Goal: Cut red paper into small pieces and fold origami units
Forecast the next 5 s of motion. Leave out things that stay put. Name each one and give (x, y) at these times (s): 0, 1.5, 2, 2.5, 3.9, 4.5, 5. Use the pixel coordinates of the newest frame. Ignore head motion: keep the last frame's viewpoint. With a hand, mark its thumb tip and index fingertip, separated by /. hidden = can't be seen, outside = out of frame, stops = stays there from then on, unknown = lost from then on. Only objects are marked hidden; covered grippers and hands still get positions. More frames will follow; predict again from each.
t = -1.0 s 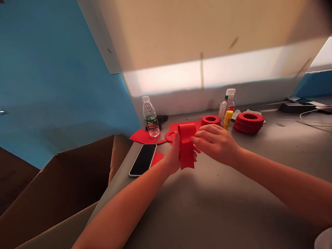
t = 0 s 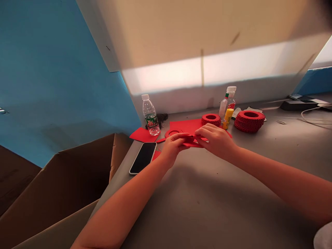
red paper strip: (190, 140) (199, 156) (197, 151) (197, 146) (201, 155) (202, 157) (204, 158)
left hand: (187, 140)/(190, 135) (200, 154)/(203, 151) (206, 154)/(208, 153) (201, 150)/(201, 155) (198, 157)/(197, 158) (198, 157)/(201, 152) (199, 159)/(200, 158)
right hand: (198, 136)/(196, 137) (212, 150)/(207, 150) (206, 143)/(205, 144) (206, 142)/(206, 144) (208, 156)/(204, 153) (210, 156)/(203, 151) (211, 157)/(205, 153)

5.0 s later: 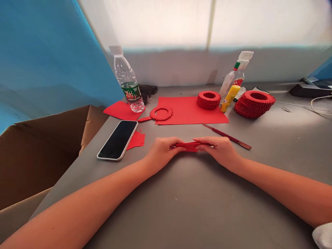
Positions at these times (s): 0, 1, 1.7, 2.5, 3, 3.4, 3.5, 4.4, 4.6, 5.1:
left hand: (185, 148)/(186, 146) (182, 149)/(186, 139) (179, 141)/(183, 144) (184, 148)/(188, 146) (183, 148)/(189, 141) (181, 147)/(187, 142) (182, 148)/(189, 144) (188, 148)/(192, 146) (189, 149)/(192, 147) (189, 148)/(190, 150)
right hand: (199, 145)/(193, 141) (201, 146)/(195, 148) (199, 148)/(194, 149) (205, 145)/(197, 147) (205, 146)/(198, 144) (205, 142)/(196, 138) (202, 145)/(194, 140) (203, 147)/(194, 147) (204, 148)/(194, 147) (202, 147)/(195, 150)

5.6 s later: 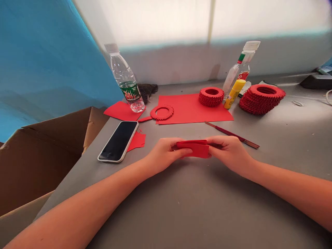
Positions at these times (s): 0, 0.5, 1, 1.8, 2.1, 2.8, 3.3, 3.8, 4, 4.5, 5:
red paper strip: (195, 149) (191, 147) (193, 144) (195, 145) (196, 146) (195, 145) (192, 141) (192, 143) (192, 145) stops
left hand: (191, 151)/(193, 148) (188, 154)/(194, 137) (189, 149)/(194, 134) (189, 145)/(193, 141) (191, 145)/(194, 141) (190, 143)/(194, 141) (187, 139)/(190, 138) (188, 142)/(189, 140) (185, 143)/(187, 136) (185, 146)/(188, 142) (187, 150)/(189, 143)
right hand: (206, 147)/(198, 148) (205, 143)/(200, 143) (205, 142)/(202, 142) (208, 147)/(202, 149) (208, 148)/(204, 151) (206, 146)/(203, 149) (203, 144)/(198, 140) (203, 142)/(199, 145) stops

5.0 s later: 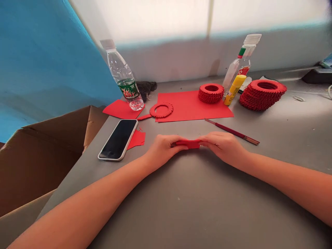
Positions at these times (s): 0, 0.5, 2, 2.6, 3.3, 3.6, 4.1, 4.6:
left hand: (187, 148)/(189, 141) (183, 146)/(188, 139) (184, 146)/(192, 139) (187, 147)/(190, 140) (183, 144)/(188, 140) (189, 154)/(197, 138) (188, 143)/(187, 144) (187, 137)/(184, 140)
right hand: (204, 142)/(196, 142) (202, 142)/(196, 142) (202, 144)/(197, 147) (204, 142)/(197, 143) (212, 142)/(202, 142) (211, 142)/(203, 142) (205, 141)/(201, 143) (203, 141)/(197, 143)

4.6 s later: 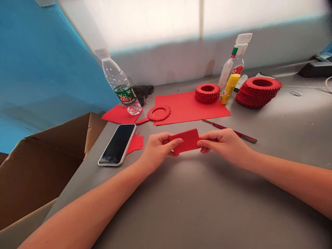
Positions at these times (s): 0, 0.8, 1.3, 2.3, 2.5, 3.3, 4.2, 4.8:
left hand: (183, 140)/(181, 143) (186, 147)/(185, 143) (183, 147)/(182, 146) (182, 146)/(187, 142) (181, 147)/(185, 133) (181, 148)/(184, 145) (180, 146)/(183, 144) (183, 147)/(184, 146)
right hand: (199, 143)/(194, 144) (204, 141)/(194, 142) (205, 141)/(199, 145) (200, 142)/(196, 142) (199, 141)/(197, 144) (200, 143)/(193, 139) (197, 143)/(195, 145) (200, 142)/(199, 146)

